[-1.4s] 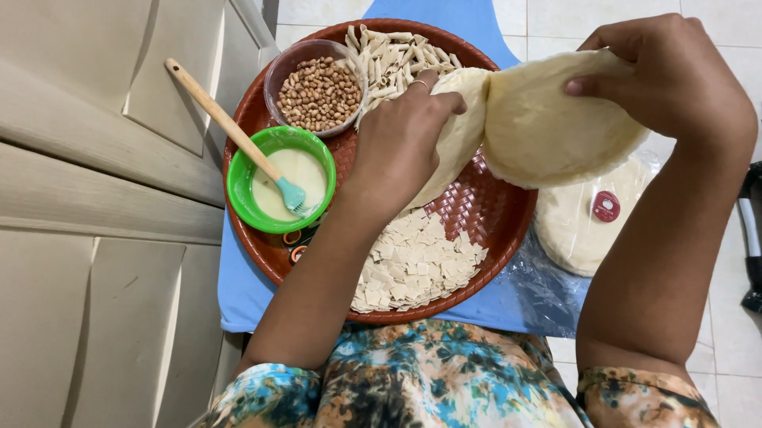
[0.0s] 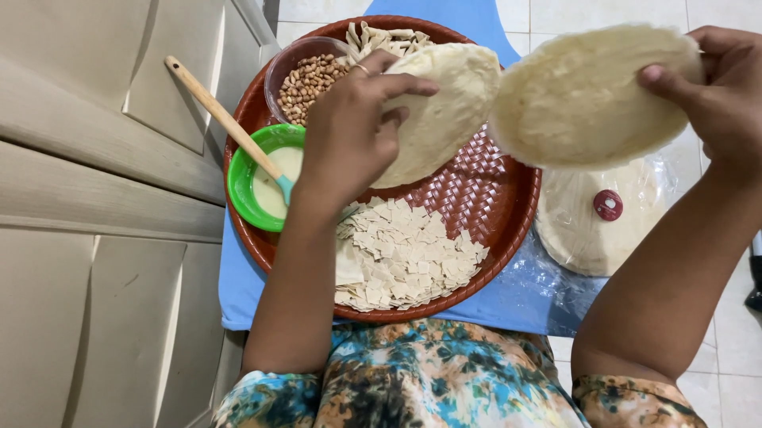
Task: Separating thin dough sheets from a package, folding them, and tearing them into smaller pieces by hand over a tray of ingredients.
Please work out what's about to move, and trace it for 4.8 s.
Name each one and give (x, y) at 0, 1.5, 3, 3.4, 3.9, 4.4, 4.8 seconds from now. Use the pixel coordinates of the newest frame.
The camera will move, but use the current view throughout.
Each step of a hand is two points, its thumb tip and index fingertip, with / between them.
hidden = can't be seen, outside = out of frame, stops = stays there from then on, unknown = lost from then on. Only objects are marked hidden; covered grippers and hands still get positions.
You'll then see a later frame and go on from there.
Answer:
stack of round dough sheets: (431, 115) (447, 151) (455, 175) stops
stack of round dough sheets: (595, 97) (678, 91) (440, 152) (425, 147) (429, 147) (464, 126) (460, 128)
left hand: (396, 115)/(434, 88) (414, 142)/(404, 104) (391, 150)/(395, 143) (423, 168)/(422, 164) (436, 186)/(430, 177) (472, 195)/(472, 164) (469, 185)/(466, 168)
right hand: (639, 71)/(658, 63) (726, 81)/(715, 61) (475, 139)/(499, 108) (437, 177)/(441, 148) (444, 189)/(451, 166) (462, 200)/(488, 163) (471, 198)/(484, 163)

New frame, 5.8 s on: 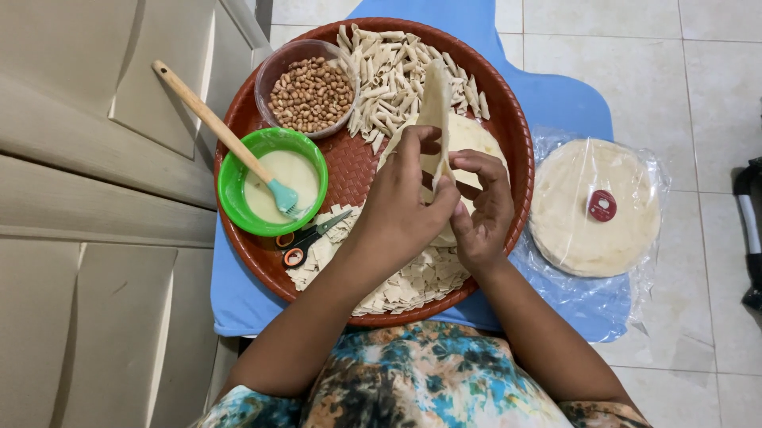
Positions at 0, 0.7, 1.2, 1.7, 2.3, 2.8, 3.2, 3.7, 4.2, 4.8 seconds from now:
stack of round dough sheets: (436, 136) (436, 134) (446, 132) (453, 128) (446, 140) (439, 193) (433, 196) (430, 205) stops
left hand: (446, 180)/(438, 132) (445, 188)/(437, 135) (449, 190)/(449, 145) (456, 186)/(454, 142) (419, 173)/(424, 105) (424, 144)/(448, 129) (416, 156)/(438, 138) (406, 152)/(425, 152) (412, 154)/(415, 143) (399, 163)/(409, 147)
right hand: (456, 201)/(462, 161) (450, 191)/(449, 159) (455, 187)/(467, 158) (472, 181)/(479, 141) (445, 188)/(429, 165) (444, 169)/(442, 167) (433, 164)/(434, 155) (416, 184)/(418, 168) (420, 175)/(417, 166) (405, 187)/(405, 176)

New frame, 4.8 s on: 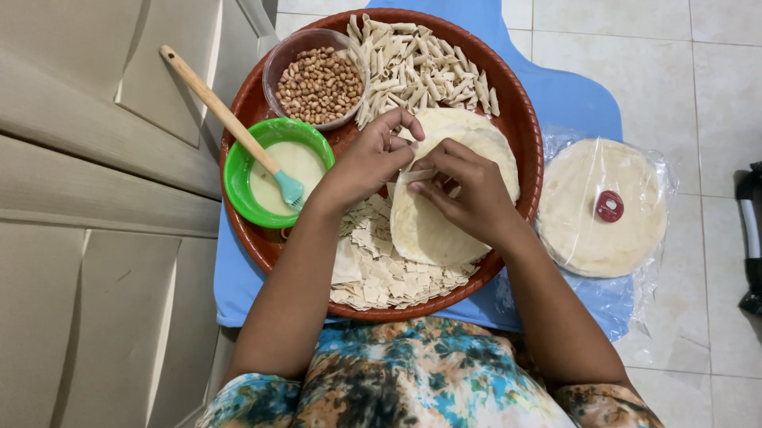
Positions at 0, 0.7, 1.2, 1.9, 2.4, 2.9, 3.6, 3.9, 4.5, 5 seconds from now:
stack of round dough sheets: (443, 204) (443, 179) (475, 101) (462, 94) (449, 91) (469, 96) (453, 111) (458, 111) (454, 112) (461, 112)
left hand: (410, 157)/(421, 141) (410, 149)/(440, 132) (448, 152)/(468, 136) (452, 149)/(460, 114) (451, 153)/(448, 102) (461, 157)/(467, 153) (447, 151)/(449, 129) (448, 158)/(458, 129) (444, 153)/(434, 105) (436, 141)/(446, 126)
right hand: (415, 182)/(416, 170) (437, 159)/(431, 158) (488, 129)/(485, 114) (469, 147)/(474, 137) (458, 148)/(464, 135) (466, 144)/(477, 128) (455, 146)/(458, 131) (462, 143)/(460, 128) (453, 143)/(449, 137) (443, 143)/(445, 142)

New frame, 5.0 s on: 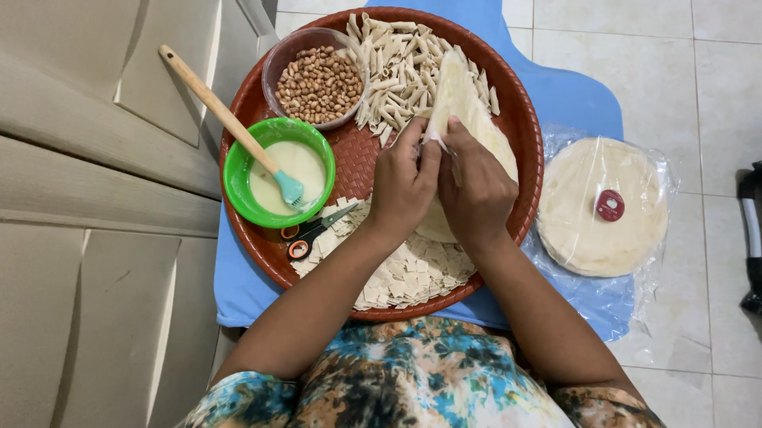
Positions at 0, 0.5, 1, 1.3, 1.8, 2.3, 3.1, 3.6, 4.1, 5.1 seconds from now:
stack of round dough sheets: (460, 112) (462, 114) (456, 117) (465, 122) (468, 122) (471, 120) (474, 118) (473, 123) (475, 119) (463, 116)
left hand: (435, 141)/(444, 126) (433, 132)/(442, 142) (443, 144)/(438, 145) (433, 141)/(424, 120) (434, 141)/(437, 139) (442, 143)/(444, 142) (449, 148)/(449, 149) (446, 146)/(441, 143) (445, 146)/(444, 145) (427, 134)/(431, 140)
right hand: (442, 143)/(444, 141) (444, 142)/(448, 143) (455, 139)/(452, 136) (446, 143)/(444, 132) (445, 144)/(446, 135) (450, 139)/(450, 132) (457, 139)/(454, 132) (454, 141)/(453, 139) (450, 138)/(449, 132) (445, 139)/(451, 131)

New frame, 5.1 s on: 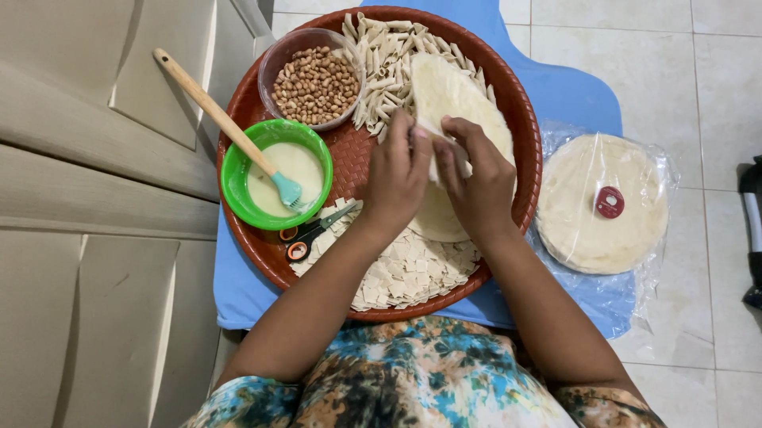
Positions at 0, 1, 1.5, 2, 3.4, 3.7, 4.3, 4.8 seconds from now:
stack of round dough sheets: (460, 114) (440, 110) (427, 132) (433, 122) (430, 108) (432, 108) (427, 103) (427, 102)
single thin dough sheet: hidden (462, 129) (459, 122) (464, 112) (463, 94) (468, 96) (455, 94) (467, 94)
left hand: (424, 134)/(428, 140) (429, 146)/(422, 118) (409, 126)/(406, 95) (444, 143)/(426, 114) (426, 155)/(407, 102) (426, 156)/(408, 104) (434, 167)/(409, 113) (421, 162)/(402, 111)
right hand: (442, 138)/(448, 129) (451, 131)/(465, 120) (457, 120)/(459, 128) (472, 116)/(469, 120) (467, 119)/(473, 117) (476, 113)/(481, 107) (440, 134)/(457, 120) (460, 125)/(475, 114)

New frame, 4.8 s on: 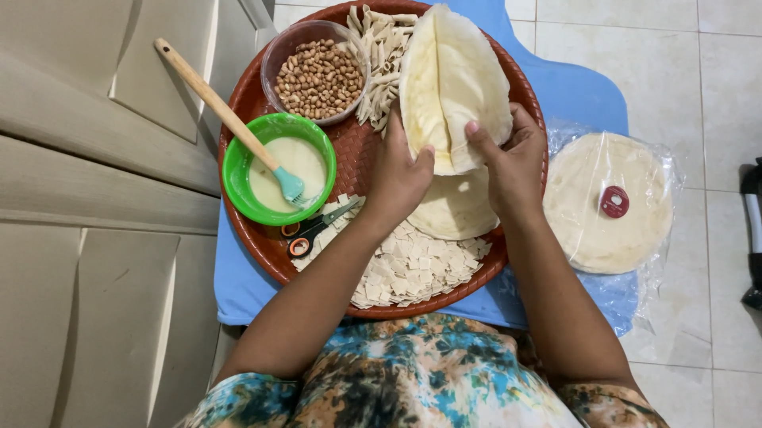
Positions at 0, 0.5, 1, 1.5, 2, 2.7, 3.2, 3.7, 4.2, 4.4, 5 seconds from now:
stack of round dough sheets: (433, 97) (431, 96) (428, 109) (428, 112) (416, 106) (422, 139) (441, 182) (450, 180) stops
single thin dough sheet: (474, 90) (482, 91) (464, 109) (466, 113) (457, 102) (475, 130) (484, 165) (485, 166) (499, 165) (503, 163) (520, 157)
left hand: (426, 159)/(408, 106) (412, 151)/(393, 90) (411, 138)/(426, 111) (433, 157)/(431, 146) (411, 145)/(413, 132) (414, 162)/(393, 130) (438, 210)/(418, 162) (453, 209)/(431, 164) stops
right hand: (467, 122)/(482, 110) (483, 116)/(498, 95) (471, 127)/(522, 95) (441, 145)/(511, 98) (454, 139)/(482, 112) (486, 142)/(486, 111) (480, 163)/(487, 125) (488, 137)/(505, 98) (513, 133)/(523, 110) (519, 129)/(522, 118) (536, 123)/(539, 115)

